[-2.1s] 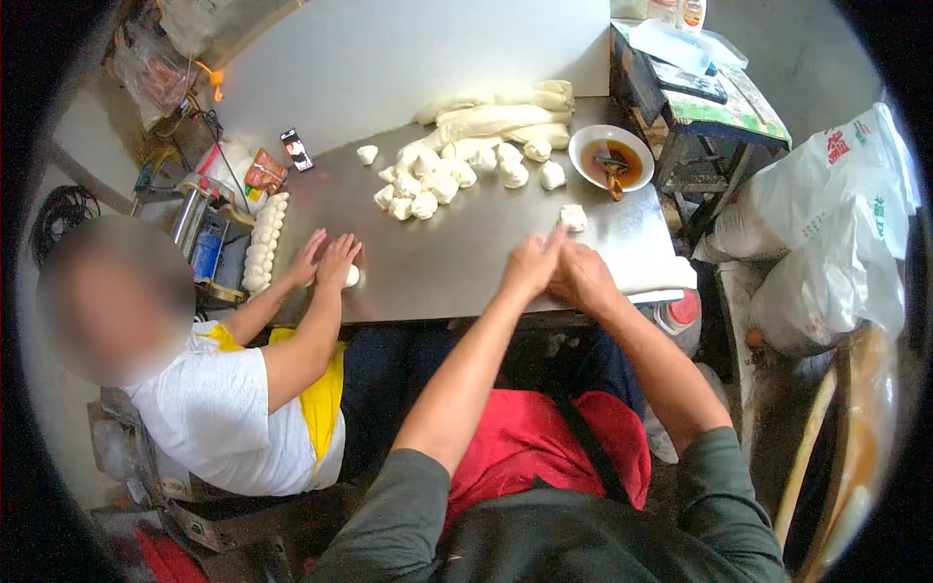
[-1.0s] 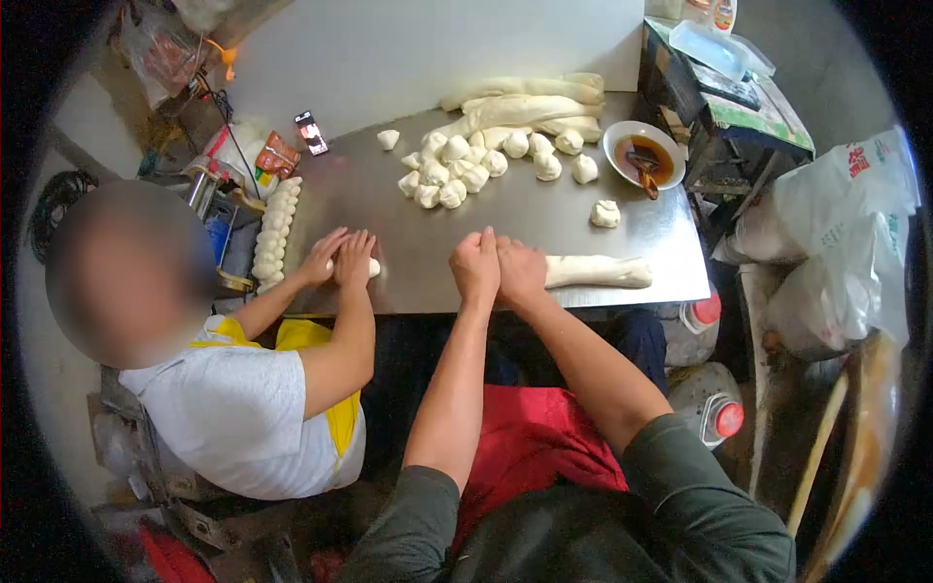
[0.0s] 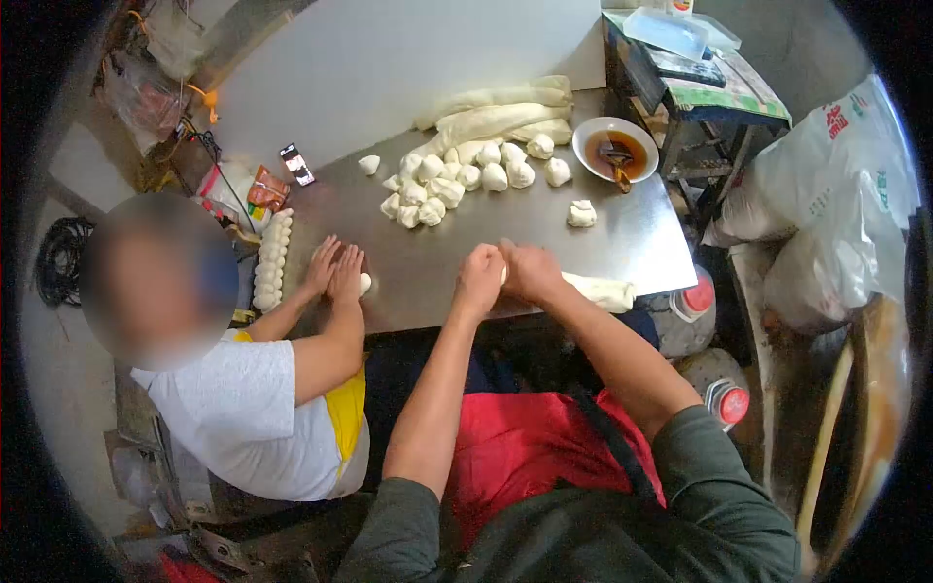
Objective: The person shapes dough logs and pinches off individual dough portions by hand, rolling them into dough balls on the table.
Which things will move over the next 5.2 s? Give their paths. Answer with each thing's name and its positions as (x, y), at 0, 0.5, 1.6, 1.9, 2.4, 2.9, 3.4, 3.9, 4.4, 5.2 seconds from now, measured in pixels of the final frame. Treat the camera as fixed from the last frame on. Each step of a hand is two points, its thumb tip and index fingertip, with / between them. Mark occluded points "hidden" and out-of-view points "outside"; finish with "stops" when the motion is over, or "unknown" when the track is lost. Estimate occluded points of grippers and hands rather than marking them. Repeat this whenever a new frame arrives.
dough log: (577, 289) (570, 289) (565, 277) (559, 282) (564, 277) (584, 285) (579, 287) (566, 266) (585, 289) (534, 291)
dough ball: hidden hidden hidden hidden hidden hidden hidden (499, 231) (409, 274) hidden
left hand: (501, 252)/(504, 259) (503, 227)/(500, 245) (497, 240)/(491, 244) (490, 236)/(488, 254) (523, 248)/(517, 254) (526, 258)/(519, 264) (514, 238)/(509, 253) (519, 238)/(494, 210) (527, 259)/(523, 265) (436, 232)/(423, 234)
right hand: (503, 264)/(507, 250) (505, 256)/(511, 256) (495, 261)/(499, 248) (494, 263)/(500, 260) (486, 269)/(491, 261) (519, 273)/(523, 258) (516, 264)/(522, 265) (499, 264)/(502, 256) (516, 285)/(523, 266) (517, 289)/(523, 280)

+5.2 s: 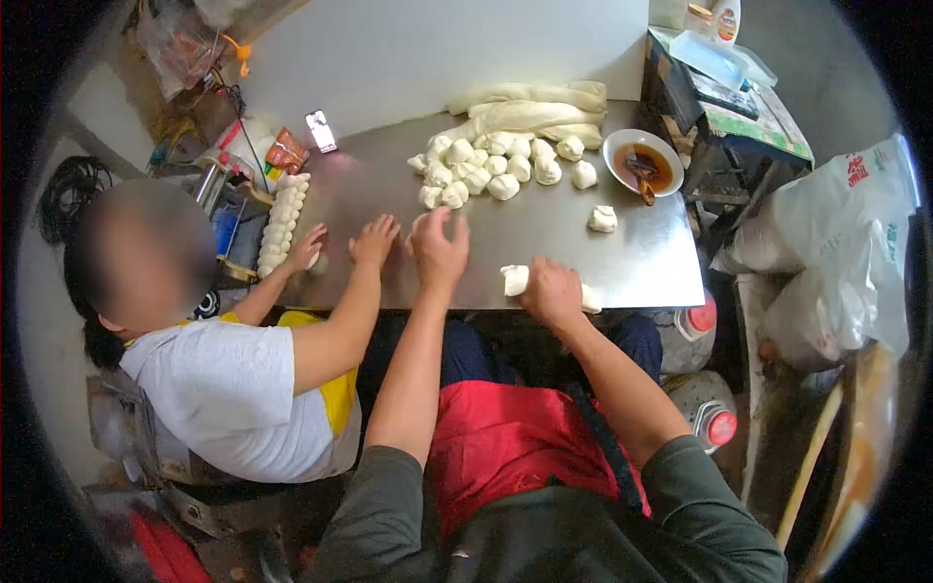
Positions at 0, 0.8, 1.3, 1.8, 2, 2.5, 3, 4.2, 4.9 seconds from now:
dough log: (548, 287) (571, 293) (585, 297) (577, 262) (576, 270) hidden hidden hidden hidden
dough ball: hidden hidden hidden (522, 225) (476, 205) stops
left hand: (462, 215)/(448, 215) (575, 246)/(556, 249) (537, 242)/(528, 252) (530, 231)/(513, 215) (515, 227)/(494, 222) (556, 236)/(542, 253) (550, 241)/(540, 262) (577, 287)/(575, 286) (556, 251)/(548, 265)
right hand: (532, 283)/(540, 275) (540, 264)/(551, 251) (529, 271)/(539, 273) (513, 269)/(522, 250) (524, 273)/(527, 251) (534, 270)/(544, 258) (541, 270)/(548, 268) (554, 315)/(564, 297) (535, 280)/(542, 270)

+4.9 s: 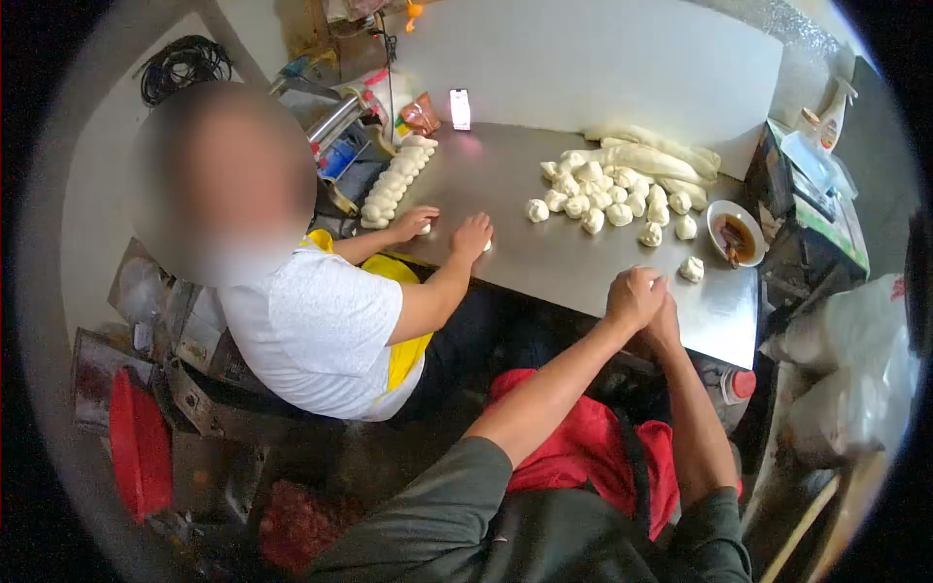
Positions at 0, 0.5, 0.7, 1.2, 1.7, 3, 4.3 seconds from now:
rough dough lump: (692, 268) (692, 268) (692, 268) (692, 268) (692, 268) (702, 307) hidden
left hand: (664, 275)/(651, 285) (653, 280)/(642, 287) (654, 275)/(642, 289) (657, 274)/(646, 284) (689, 319)/(672, 317) (667, 268)/(659, 291) (658, 275)/(652, 286)
right hand: (632, 297)/(638, 292) (634, 306)/(641, 305) (633, 304)/(639, 305) (633, 301)/(640, 303) (665, 292)/(679, 298) (703, 307)/(714, 303) (656, 319)/(664, 308)

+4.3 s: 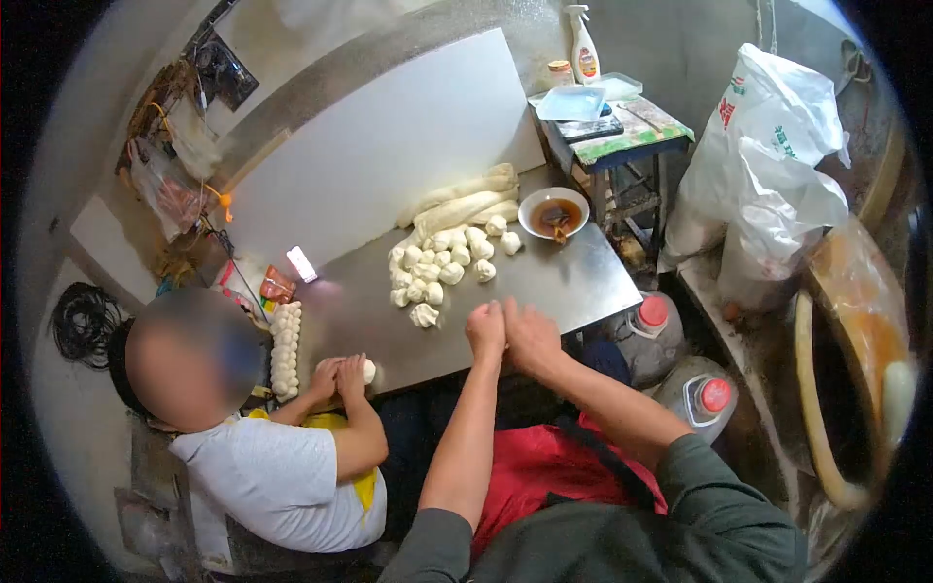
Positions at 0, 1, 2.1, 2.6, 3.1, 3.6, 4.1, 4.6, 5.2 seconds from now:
left hand: (493, 301)/(498, 312) (521, 305)/(513, 316) (512, 318)/(502, 314) (515, 327)/(497, 318) (500, 325)/(490, 321) (513, 328)/(506, 322) (512, 324)/(510, 322) (509, 337)/(509, 327) (507, 315)/(505, 317)
right hand: (510, 335)/(512, 322) (513, 344)/(520, 340) (548, 274)/(551, 268) (491, 305)/(493, 299) (489, 299)/(496, 298) (497, 299)/(509, 302) (488, 294)/(506, 298) (498, 309)/(509, 310) (522, 274)/(531, 285)

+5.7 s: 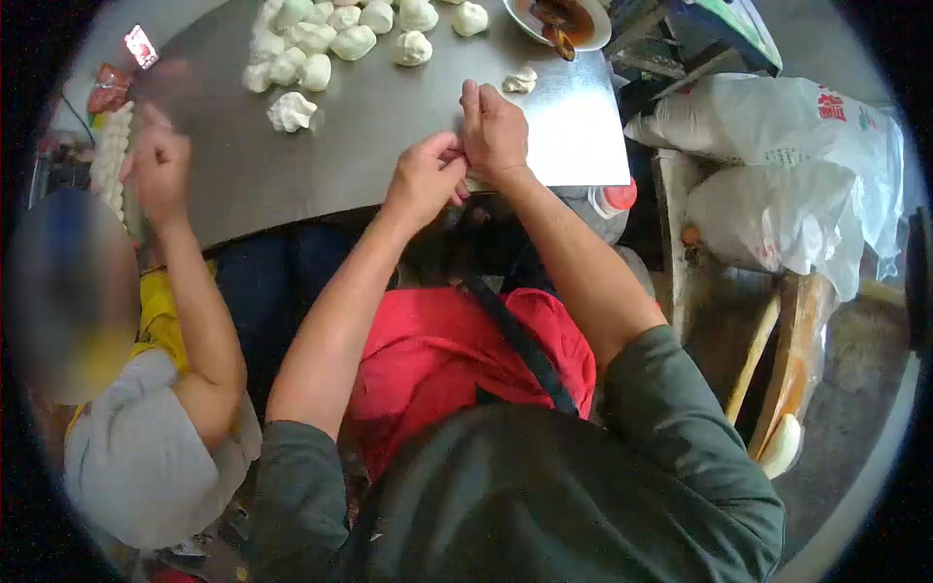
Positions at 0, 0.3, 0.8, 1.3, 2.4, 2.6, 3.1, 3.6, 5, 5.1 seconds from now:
rough dough lump: (474, 181) (471, 162) (446, 184) hidden hidden (447, 154) (492, 145) (287, 63) hidden hidden
left hand: (464, 163)/(467, 158) (463, 145)/(458, 135) (456, 180)/(447, 163) (449, 145)/(438, 138) (396, 137)/(393, 130) (394, 137)/(393, 132) (494, 148)/(481, 113) (292, 79)/(273, 69) outside unknown
right hand: (466, 86)/(472, 108) (442, 84)/(461, 106) (449, 133)/(464, 142) (439, 95)/(457, 103) (430, 123)/(459, 88) (454, 184)/(467, 145) (554, 105)/(563, 114) stops

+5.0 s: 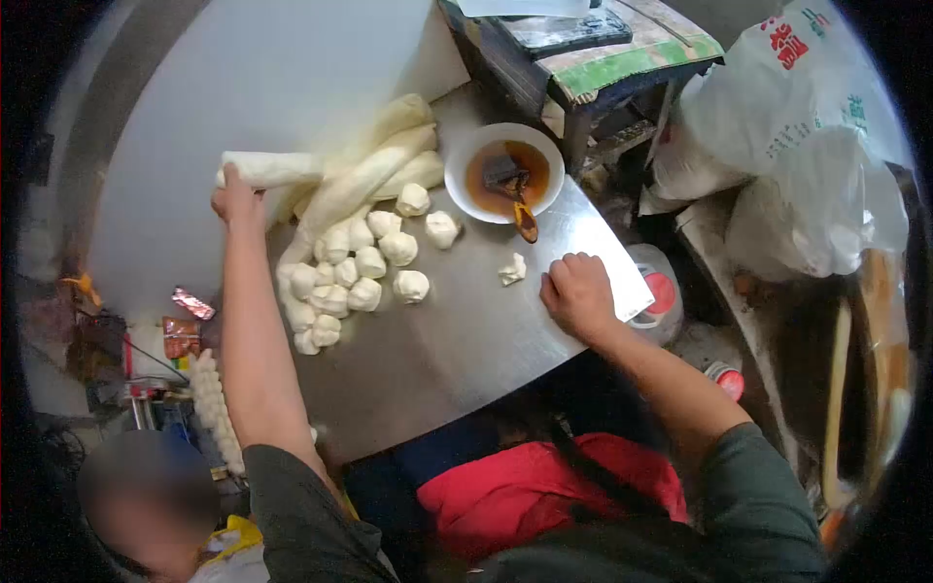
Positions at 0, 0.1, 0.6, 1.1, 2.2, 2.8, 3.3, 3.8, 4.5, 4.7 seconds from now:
long dough log: (303, 168) (263, 187) (156, 285) (464, 349) (482, 343) (492, 339) (495, 326) (507, 334) (504, 339) (499, 332)
dough ball: hidden hidden hidden hidden hidden hidden (333, 415) (322, 358) stops
dough ball: hidden hidden hidden hidden hidden hidden hidden (399, 418) (397, 432) (346, 428)
left hand: (228, 159)/(236, 165) (179, 164)/(184, 174) unknown
right hand: (550, 280)/(560, 282) (552, 281)/(561, 282) (454, 437)/(471, 336) (549, 345)/(533, 317) (382, 411)/(382, 394) (396, 424)/(404, 418) (382, 409)/(381, 391) (413, 412)/(412, 398) (408, 404)/(412, 401) (405, 408)/(407, 381)

